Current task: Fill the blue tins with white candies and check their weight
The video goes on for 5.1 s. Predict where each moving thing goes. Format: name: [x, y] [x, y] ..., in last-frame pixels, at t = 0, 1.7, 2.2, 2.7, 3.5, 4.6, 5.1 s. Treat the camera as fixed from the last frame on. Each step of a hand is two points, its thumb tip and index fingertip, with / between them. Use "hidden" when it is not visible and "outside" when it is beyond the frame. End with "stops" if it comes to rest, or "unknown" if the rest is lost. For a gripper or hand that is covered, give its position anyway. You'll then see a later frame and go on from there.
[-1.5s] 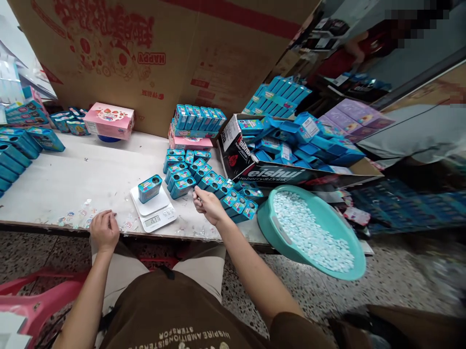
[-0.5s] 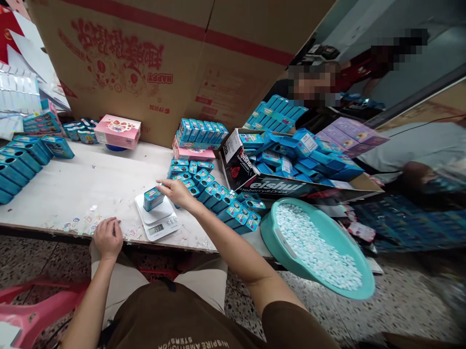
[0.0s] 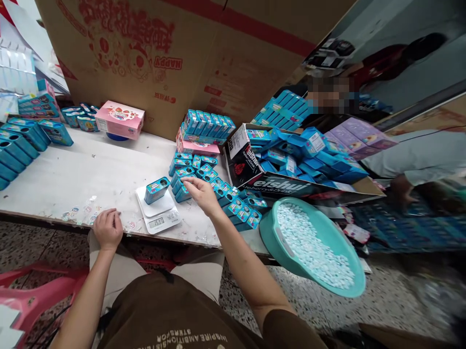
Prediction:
blue candy tin: [157, 190] [43, 136] [52, 132] stops
blue candy tin: [182, 193] [182, 193] [182, 193] [182, 193] [192, 187] [152, 185] [153, 187]
left hand: [117, 216]/[120, 214] [51, 145]/[51, 140] [53, 136]/[50, 128] [126, 169]/[132, 150] [192, 194]/[193, 193] [161, 193]/[149, 178] [117, 208]/[113, 206]

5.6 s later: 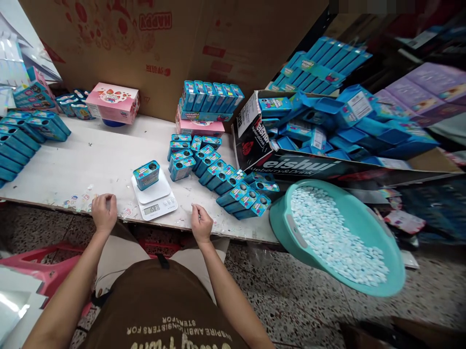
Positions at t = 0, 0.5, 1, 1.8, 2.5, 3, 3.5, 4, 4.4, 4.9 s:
blue candy tin: [146, 174] [158, 178] [177, 192] [171, 195] [174, 194] [173, 193] [153, 176] [147, 173] stops
handful of white candies: hidden [206, 212] [193, 203] [191, 204] [189, 205] [188, 204] [196, 205] [211, 214] [203, 212] [196, 215]
left hand: [116, 198]/[114, 197] [158, 185]/[158, 174] [173, 201]/[195, 200] [168, 198]/[179, 188] [168, 201]/[191, 197] [165, 202]/[188, 197] [161, 186]/[152, 174] [155, 181]/[146, 173] [119, 194]/[109, 185] [122, 211]/[118, 208]
right hand: [195, 209]/[190, 205] [207, 198]/[204, 201] [198, 190]/[194, 191] [195, 193]/[194, 191] [191, 192]/[191, 192] [190, 193]/[190, 192] [198, 193]/[201, 199] [212, 201]/[215, 210] [203, 202]/[206, 205] [197, 206]/[196, 203]

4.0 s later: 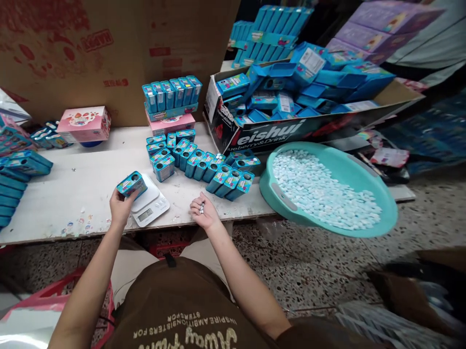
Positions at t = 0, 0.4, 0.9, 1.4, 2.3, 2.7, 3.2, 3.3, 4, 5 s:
blue candy tin: [131, 185] [133, 187] [133, 187] [133, 187] [133, 187] [133, 187] [133, 187] [133, 187] [133, 187] [87, 195]
handful of white candies: [201, 207] [194, 207] [187, 211] [172, 221] [173, 222] [173, 222] [178, 225] [179, 225] [193, 223] hidden
left hand: [139, 191]/[130, 185] [109, 212]/[98, 207] [114, 228]/[110, 226] [172, 237]/[171, 229] [173, 233]/[173, 232] [172, 232]/[174, 230] [134, 180]/[134, 177] [135, 179]/[135, 177] [106, 224]/[104, 227] [88, 198]/[87, 191]
right hand: [200, 194]/[204, 202] [192, 197]/[194, 199] [187, 202]/[185, 201] [174, 210]/[169, 210] unknown

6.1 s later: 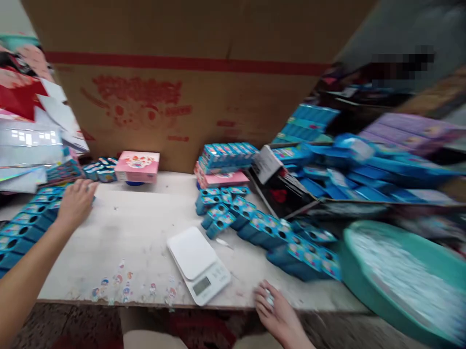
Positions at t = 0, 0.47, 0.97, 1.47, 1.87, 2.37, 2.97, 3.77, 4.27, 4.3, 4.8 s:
blue candy tin: [75, 209] [75, 206] [78, 203] [81, 200] stops
blue candy tin: [221, 224] [221, 224] [221, 224] [221, 224] [231, 237] [219, 234] [195, 241] [193, 243] [193, 243] [193, 243] [197, 241]
handful of white candies: [269, 299] [274, 310] [273, 299] [295, 305] [314, 317] [314, 310] [300, 302] [296, 306] [296, 304] [296, 304] [289, 295]
left hand: [88, 203]/[93, 187] [69, 207]/[71, 204] unknown
right hand: [262, 284]/[269, 295] [263, 286]/[270, 296] [268, 279]/[271, 286] [289, 278]/[288, 295] [307, 288]/[306, 305] [305, 283]/[306, 299] [289, 276]/[297, 295] [286, 280]/[295, 297] [286, 281]/[294, 296] [285, 281]/[294, 296] [279, 276]/[285, 281]

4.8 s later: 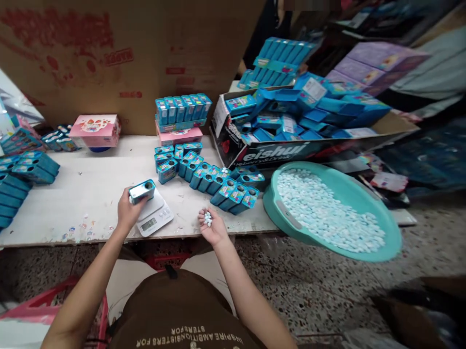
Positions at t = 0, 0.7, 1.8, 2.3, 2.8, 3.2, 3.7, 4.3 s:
blue candy tin: [142, 192] [175, 204] [180, 205] [152, 191] [137, 191] [138, 195] stops
handful of white candies: [208, 218] [186, 208] [188, 209] [196, 209] [204, 217] [212, 223] [216, 227] [214, 227]
left hand: [148, 197]/[138, 189] [169, 206]/[184, 200] [173, 205]/[187, 200] [162, 197]/[151, 188] [145, 195]/[133, 189] [114, 209]/[104, 202] [107, 220]/[106, 217] [123, 215]/[110, 206]
right hand: [205, 207]/[206, 209] [185, 197]/[184, 196] [187, 199]/[186, 197] [196, 199]/[197, 200] [201, 203]/[206, 210] [209, 206]/[214, 217] [214, 209]/[219, 222] [211, 208]/[217, 221]

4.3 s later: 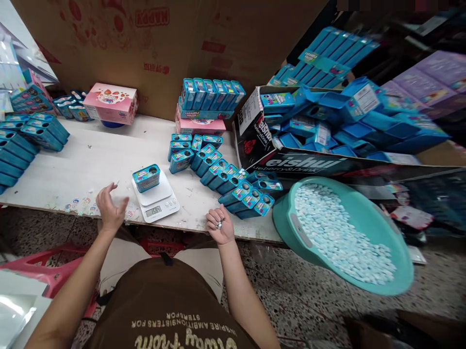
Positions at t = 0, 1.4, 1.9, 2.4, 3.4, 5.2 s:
blue candy tin: [146, 178] [205, 188] [187, 174] [147, 173] [150, 175] [150, 175]
handful of white candies: [218, 224] hidden [202, 195] [202, 201] [204, 204] hidden
left hand: [129, 195]/[116, 183] [196, 186]/[211, 187] [190, 182]/[182, 168] [152, 178]/[141, 169] [109, 197]/[110, 192] [194, 214]/[199, 208]

